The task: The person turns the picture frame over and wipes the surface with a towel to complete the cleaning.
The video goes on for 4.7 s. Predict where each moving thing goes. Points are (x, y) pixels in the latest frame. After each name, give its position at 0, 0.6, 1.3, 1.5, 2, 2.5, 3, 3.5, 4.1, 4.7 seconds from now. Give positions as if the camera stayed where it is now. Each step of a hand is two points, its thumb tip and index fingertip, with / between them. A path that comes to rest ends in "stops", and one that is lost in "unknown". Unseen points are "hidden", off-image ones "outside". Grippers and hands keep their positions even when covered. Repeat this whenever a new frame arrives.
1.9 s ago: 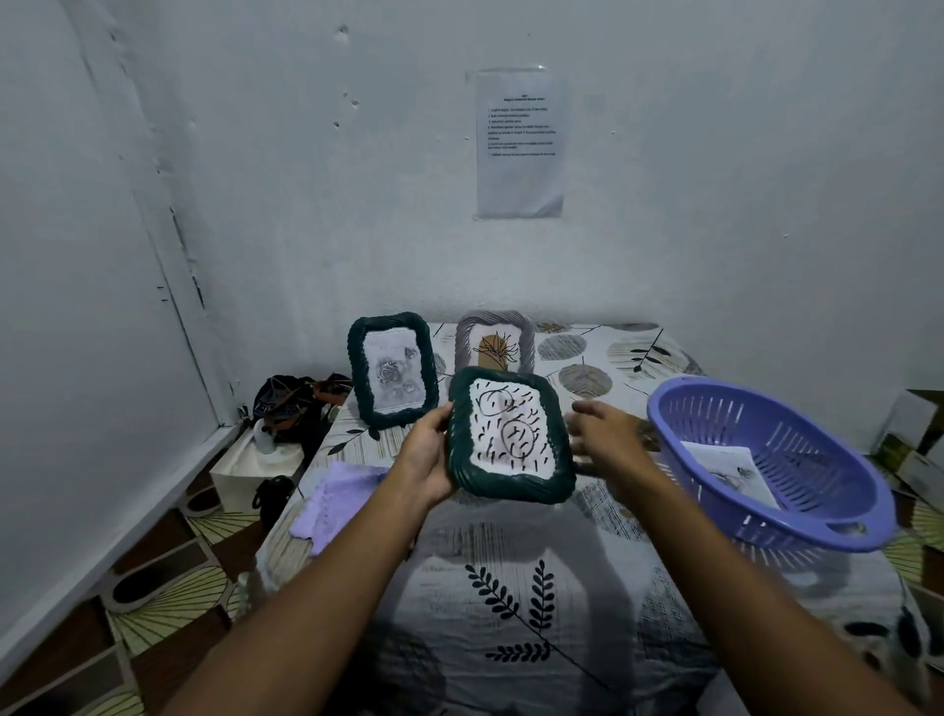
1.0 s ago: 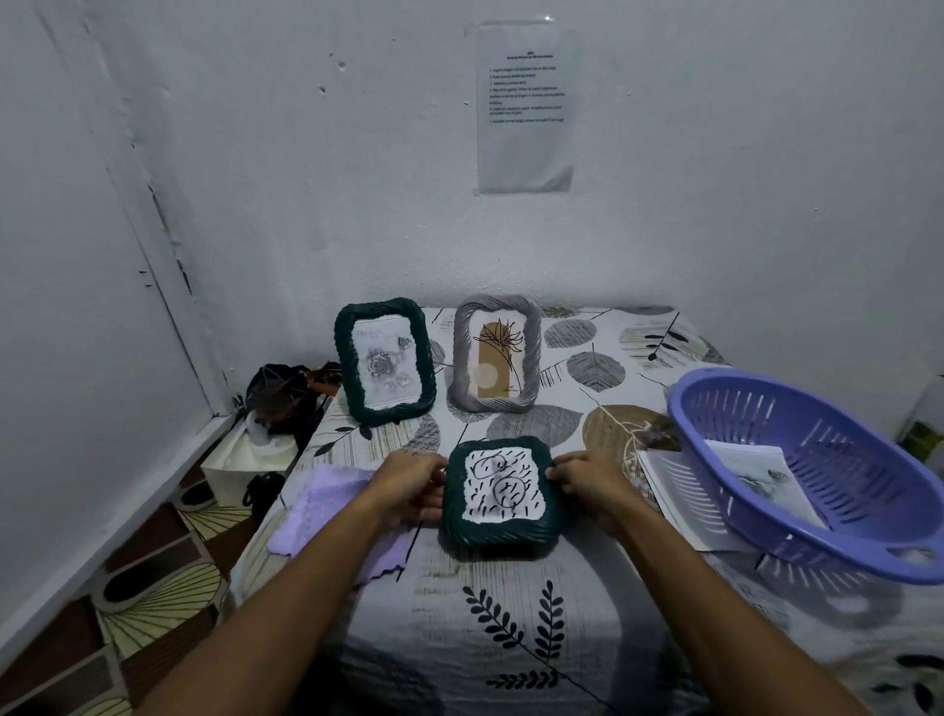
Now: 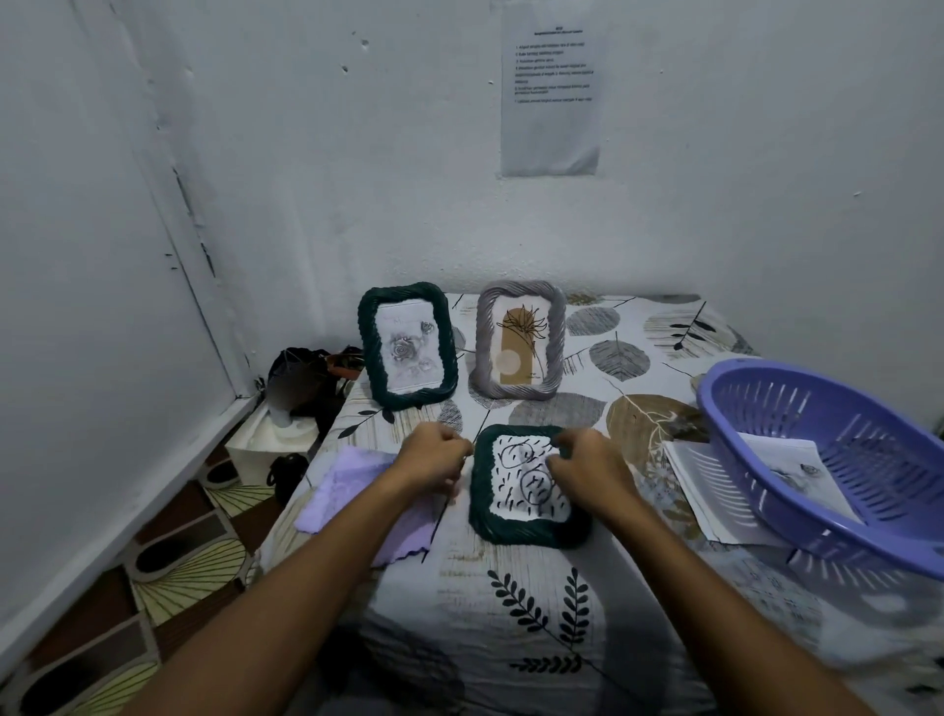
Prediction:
lavender cleaning towel: (369, 502) (372, 510) (367, 501) (368, 501) (417, 420) (626, 363) (540, 409) (547, 428) (560, 441) (552, 442)
left hand: (464, 450)/(465, 458) (341, 471)/(344, 462) (350, 452)/(347, 454) (352, 449)/(349, 451) (360, 394)/(365, 406) (522, 487)/(497, 442) (527, 533)/(483, 438) (518, 540)/(483, 439) stops
right hand: (550, 456)/(549, 444) (384, 462)/(387, 450) (359, 454)/(380, 456) (361, 472)/(392, 464) (436, 396)/(432, 401) (591, 391)/(601, 383) (531, 428)/(539, 415) (508, 446)/(511, 434) (532, 464)/(534, 433) (523, 469)/(524, 446)

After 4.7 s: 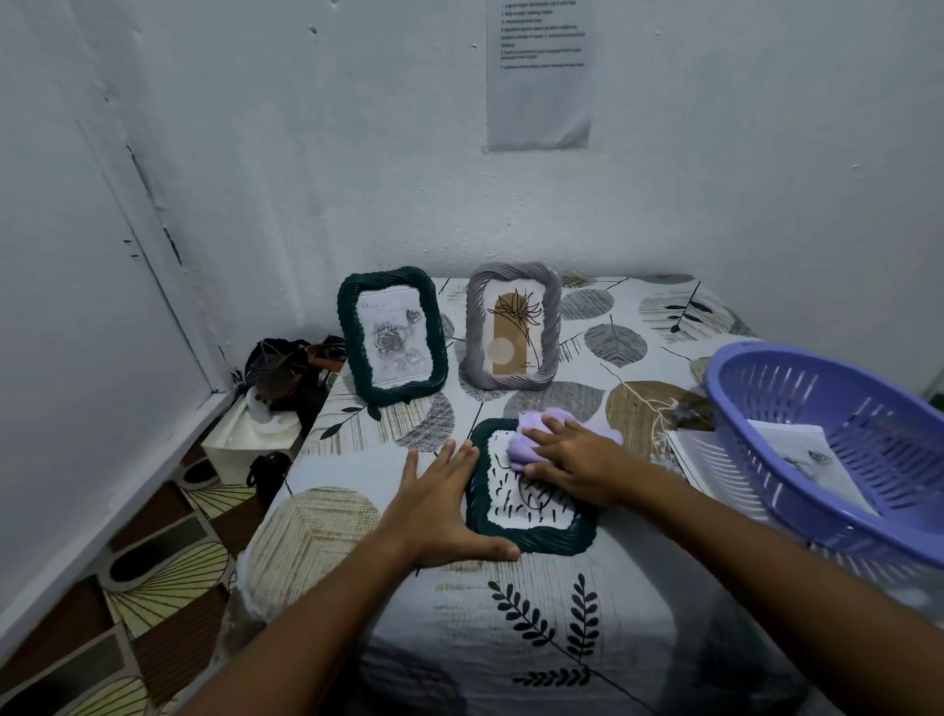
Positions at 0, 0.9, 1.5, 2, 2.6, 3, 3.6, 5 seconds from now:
lavender cleaning towel: (553, 437) (576, 428) (540, 431) (559, 440) (564, 441) (559, 441) stops
right hand: (522, 467)/(521, 440) (539, 440)/(545, 435) (530, 429)/(509, 424) (519, 475)/(499, 447) (531, 482)/(511, 442) (508, 479)/(496, 438) (496, 490)/(490, 446) (530, 471)/(522, 451)

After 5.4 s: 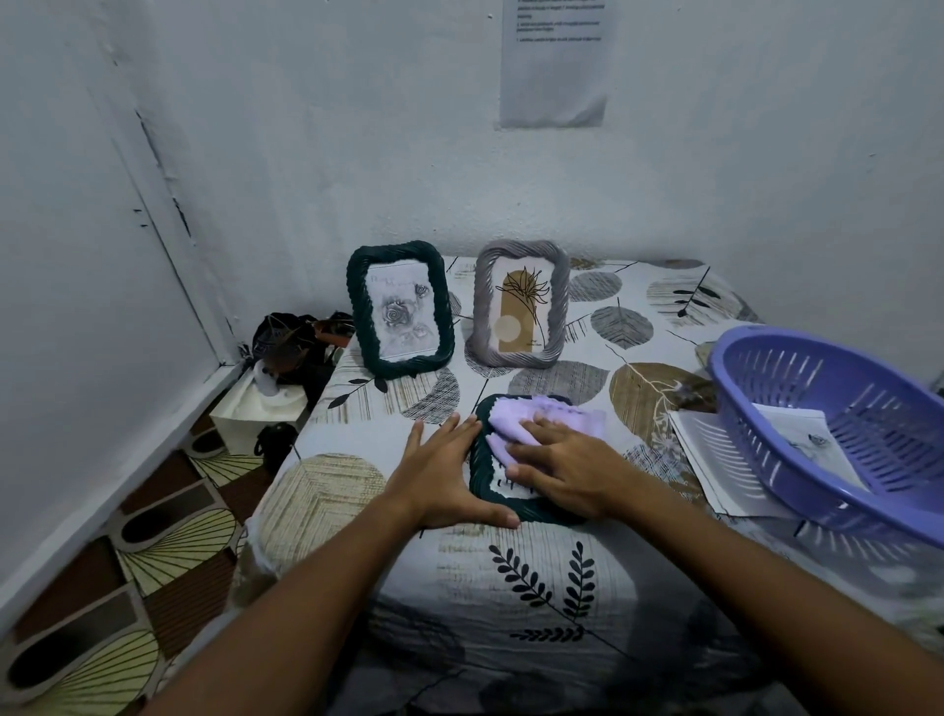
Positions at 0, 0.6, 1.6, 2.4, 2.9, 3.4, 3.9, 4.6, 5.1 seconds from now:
lavender cleaning towel: (541, 427) (540, 433) (532, 448) (552, 464) (531, 459) (577, 424) (579, 441) (548, 433) (545, 444)
right hand: (509, 465)/(504, 446) (501, 479)/(496, 448) (511, 500)/(493, 473) (553, 501)/(534, 497) (514, 498)/(496, 485) (558, 452)/(548, 449) (554, 479)/(551, 480) (524, 475)/(511, 459) (531, 498)/(513, 473)

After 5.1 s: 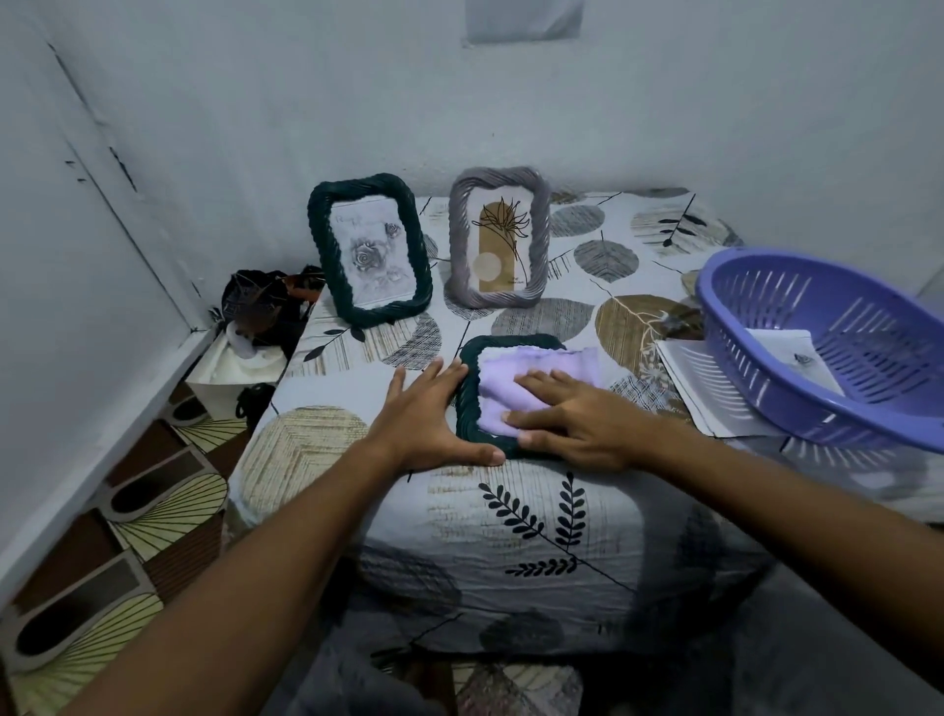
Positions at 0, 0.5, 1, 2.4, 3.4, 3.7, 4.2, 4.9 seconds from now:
lavender cleaning towel: (531, 379) (542, 378) (555, 381) (572, 336) (579, 340) (554, 334) (512, 339) (525, 389)
left hand: (505, 457)/(468, 361) (505, 458)/(468, 359) (506, 458)/(469, 359) (506, 458)/(468, 358) (506, 456)/(468, 356) (504, 459)/(468, 359) (506, 459)/(466, 356) (506, 456)/(442, 331)
right hand: (519, 434)/(500, 412) (539, 426)/(521, 409) (562, 422)/(539, 408) (527, 363)/(530, 354) (533, 370)/(532, 361) (499, 355)/(511, 355) (472, 380)/(477, 369) (518, 439)/(507, 437)

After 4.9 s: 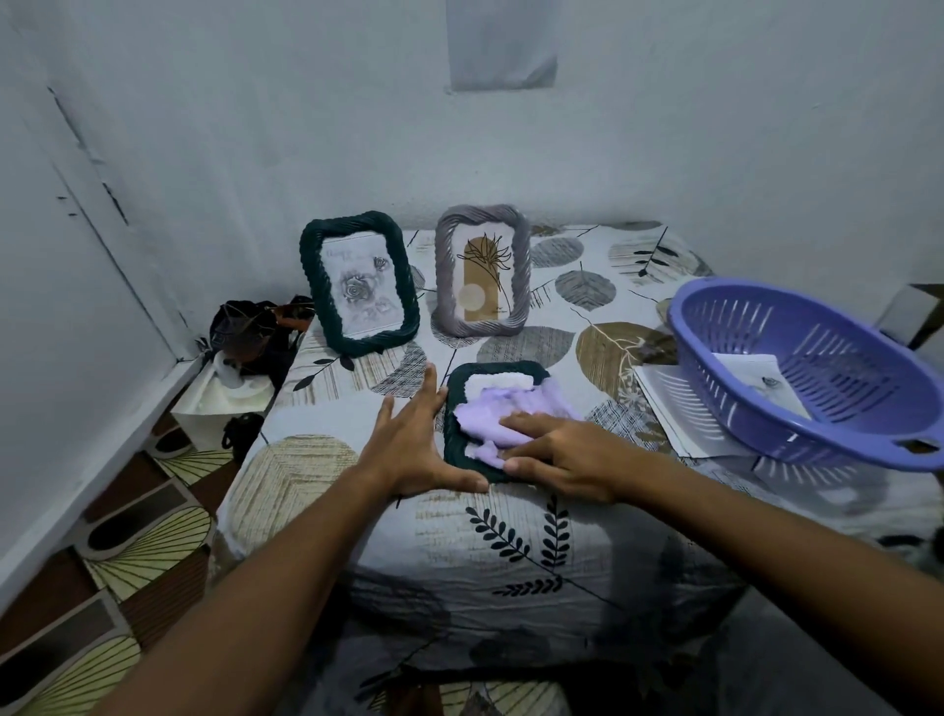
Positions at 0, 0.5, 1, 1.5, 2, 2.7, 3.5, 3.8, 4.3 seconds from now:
lavender cleaning towel: (509, 415) (508, 375) (518, 371) (512, 418) (501, 362) (508, 358) (548, 365) (557, 400) (543, 426)
left hand: (492, 480)/(430, 360) (495, 479)/(431, 360) (495, 479)/(431, 358) (494, 479)/(428, 358) (494, 480)/(433, 361) (492, 486)/(460, 384) (493, 480)/(455, 385) stops
right hand: (503, 464)/(493, 462) (472, 417)/(481, 415) (482, 408)/(486, 392) (503, 460)/(505, 465) (459, 395)/(469, 388) (454, 388)/(473, 370) (489, 392)/(516, 372) (498, 438)/(521, 407) (504, 470)/(516, 460)

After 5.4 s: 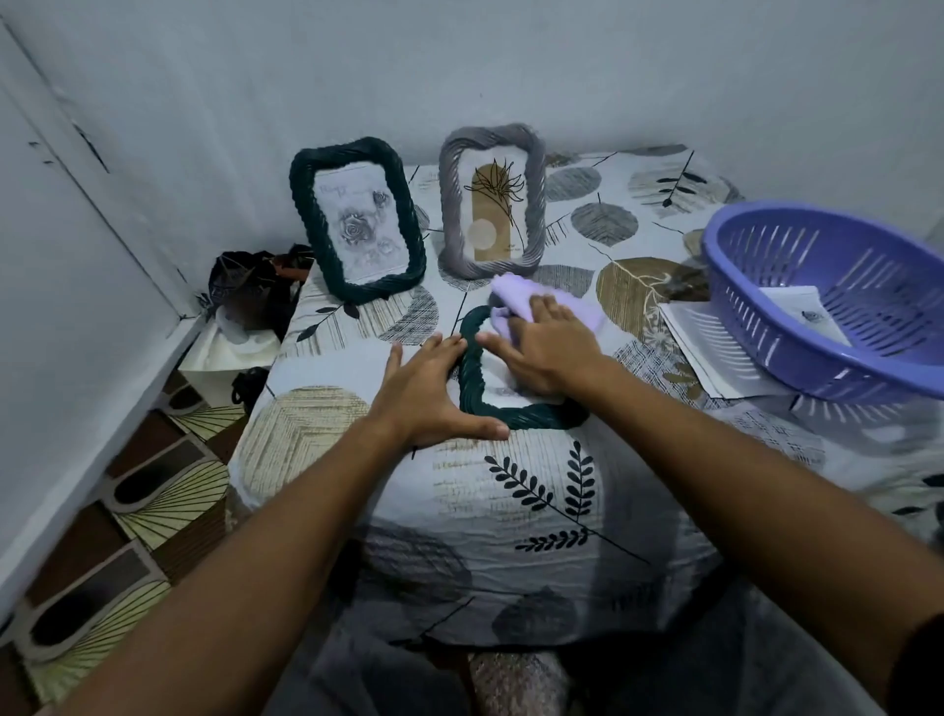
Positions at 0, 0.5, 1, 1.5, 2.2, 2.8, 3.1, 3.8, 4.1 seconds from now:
lavender cleaning towel: (540, 306) (521, 330) (510, 332) (522, 319) (557, 358) (502, 339) (428, 351) (369, 392) (375, 392)
left hand: (511, 429)/(469, 333) (511, 430)/(469, 333) (513, 430)/(478, 334) (513, 433)/(469, 330) (514, 433)/(467, 332) (461, 309)/(447, 307) (390, 335)/(374, 285) (337, 399)/(320, 347) (353, 364)/(326, 316)
right hand: (483, 335)/(507, 311) (480, 377)/(483, 347) (477, 374)/(474, 359) (489, 359)/(485, 342) (608, 281)/(539, 355) (622, 255)/(495, 287) (448, 301)/(437, 315) (392, 368)/(425, 349) (431, 319)/(466, 337)

